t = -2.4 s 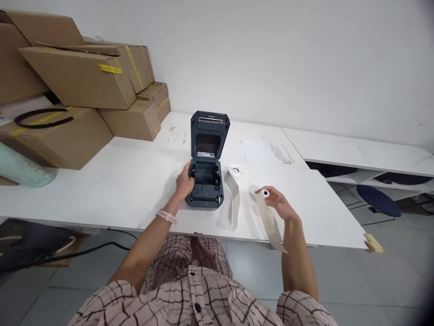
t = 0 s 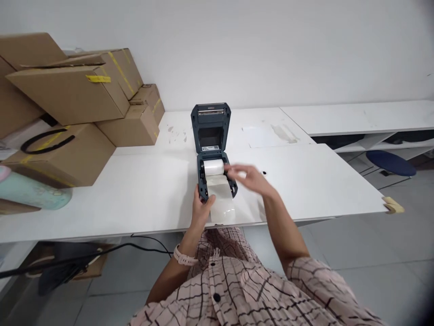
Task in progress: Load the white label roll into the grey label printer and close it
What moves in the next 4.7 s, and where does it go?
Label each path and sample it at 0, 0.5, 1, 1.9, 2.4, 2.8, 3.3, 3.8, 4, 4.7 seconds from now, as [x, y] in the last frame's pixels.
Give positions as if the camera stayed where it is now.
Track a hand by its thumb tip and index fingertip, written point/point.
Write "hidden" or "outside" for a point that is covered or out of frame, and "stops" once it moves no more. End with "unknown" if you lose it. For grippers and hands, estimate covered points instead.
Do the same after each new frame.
grey label printer: [214, 159] [215, 162] [214, 172] [215, 174] [214, 171] [216, 172] [217, 168] [213, 158] stops
large white label roll: [214, 167] [214, 167] [214, 167] [214, 167] [214, 167] [214, 167] [214, 167] [214, 167] [213, 167] [245, 158]
left hand: [213, 193]/[200, 182] [204, 191]/[193, 182] [210, 181]/[199, 174] [220, 204]/[215, 211] [202, 196]/[195, 187] [202, 191]/[196, 181] [195, 179]/[194, 165] [202, 174]/[197, 165] stops
right hand: [229, 170]/[221, 162] [237, 115]/[220, 112] [227, 180]/[235, 167] [229, 181]/[234, 169] [214, 188]/[212, 180] [235, 189]/[240, 176] [240, 173]/[240, 159] [215, 130]/[226, 105] [209, 161]/[201, 144] [246, 167]/[236, 139]

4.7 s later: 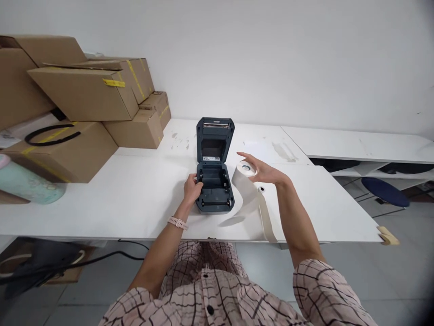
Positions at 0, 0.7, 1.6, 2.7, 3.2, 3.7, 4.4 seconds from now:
grey label printer: [214, 172] [214, 172] [214, 172] [214, 172] [215, 177] [214, 183] [214, 184]
small white label roll: [261, 191] [258, 194] [211, 185] stops
left hand: [200, 184]/[199, 176] [201, 184]/[199, 176] [204, 183]/[199, 174] [215, 209]/[198, 193] [217, 217]/[198, 197] [208, 195]/[197, 186] [215, 218]/[212, 228]
right hand: [246, 182]/[238, 154] [259, 199]/[253, 192] [216, 198]/[210, 192] [232, 173]/[228, 154] [242, 144]/[230, 137] [227, 193]/[236, 182] [228, 194]/[233, 185]

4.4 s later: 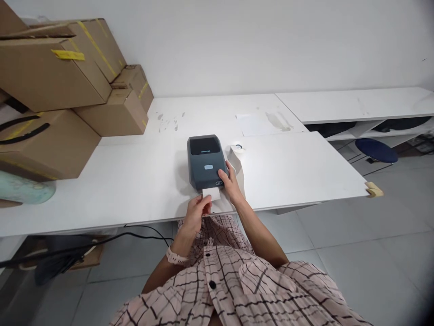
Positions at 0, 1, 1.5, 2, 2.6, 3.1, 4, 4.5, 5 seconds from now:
grey label printer: [207, 163] [206, 159] [203, 148] stops
large white label roll: [237, 152] [237, 152] [237, 152] [237, 152] [237, 152] [235, 150] [205, 158] stops
small white label roll: [205, 163] [205, 163] [205, 162] [219, 165] [251, 164] stops
left hand: [210, 195]/[208, 204] [181, 156]/[180, 144] [197, 163]/[187, 151] [193, 164]/[186, 149] stops
right hand: [220, 171]/[226, 161] [234, 141]/[233, 128] [205, 147]/[200, 147] [225, 170]/[212, 163] [253, 170]/[249, 159] [236, 157]/[231, 145] [207, 167]/[198, 157] [202, 178]/[195, 169] [202, 194]/[196, 176]

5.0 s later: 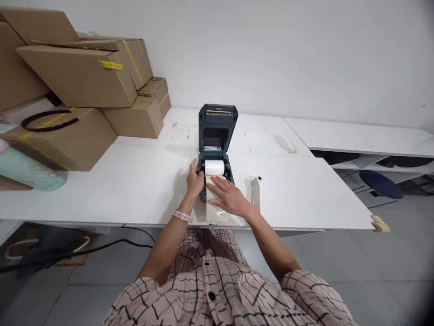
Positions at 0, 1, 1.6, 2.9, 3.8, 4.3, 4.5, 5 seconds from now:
grey label printer: [216, 158] [216, 158] [217, 171] [216, 173] [217, 175] [220, 164] [217, 157] [216, 159]
left hand: [203, 173]/[196, 159] [212, 193]/[199, 180] [204, 180]/[190, 173] [218, 210]/[216, 215] [199, 188]/[197, 177] [200, 159]/[197, 149] [203, 171]/[196, 163] [202, 174]/[201, 168]
right hand: [210, 203]/[206, 184] [239, 102]/[228, 104] [230, 178]/[239, 165] [231, 181]/[235, 171] [239, 187]/[237, 176] [245, 151]/[246, 136] [230, 119]/[241, 106] [213, 177]/[202, 155]

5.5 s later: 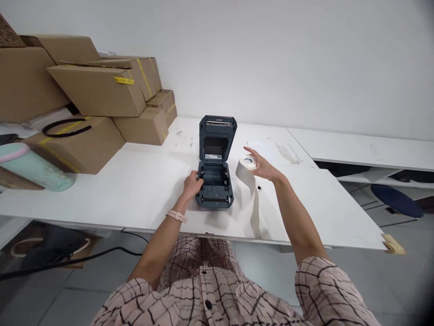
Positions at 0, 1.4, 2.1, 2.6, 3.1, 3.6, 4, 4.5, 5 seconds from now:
grey label printer: [215, 168] [215, 168] [215, 168] [215, 168] [215, 168] [216, 174] [215, 180] stops
small white label roll: [258, 190] [209, 181] [210, 180] [213, 181] stops
right hand: [244, 174]/[244, 148] [211, 184]/[205, 179] [216, 208]/[209, 198] [218, 209]/[212, 201] [237, 152]/[237, 135] [238, 154]/[230, 145] [226, 188]/[236, 176] [226, 189]/[234, 178] [216, 199]/[217, 182]

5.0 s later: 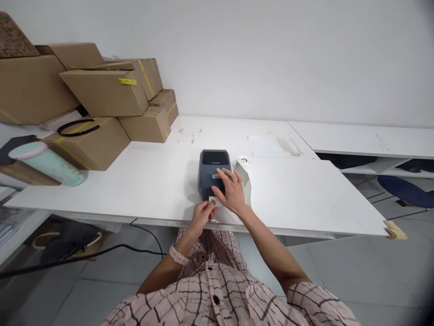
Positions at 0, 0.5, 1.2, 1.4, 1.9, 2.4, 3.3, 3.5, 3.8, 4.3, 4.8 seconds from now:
grey label printer: [215, 173] [216, 170] [215, 160] stops
small white label roll: [213, 171] [213, 171] [213, 171] [213, 169] [236, 171] [280, 185] [261, 181] [261, 179] [257, 181] stops
left hand: [213, 200]/[213, 210] [187, 181]/[192, 184] [207, 170]/[201, 161] [202, 170]/[198, 159] [200, 170]/[197, 158] [202, 170]/[197, 158] [202, 170]/[201, 160] stops
right hand: [215, 186]/[216, 171] [236, 180]/[243, 168] [220, 145]/[218, 139] [214, 166]/[209, 167] [245, 177]/[234, 168] [287, 184]/[274, 177] [261, 186]/[257, 177] [264, 180]/[257, 174] [263, 180]/[253, 180] [260, 180]/[256, 183] [262, 177]/[252, 177]

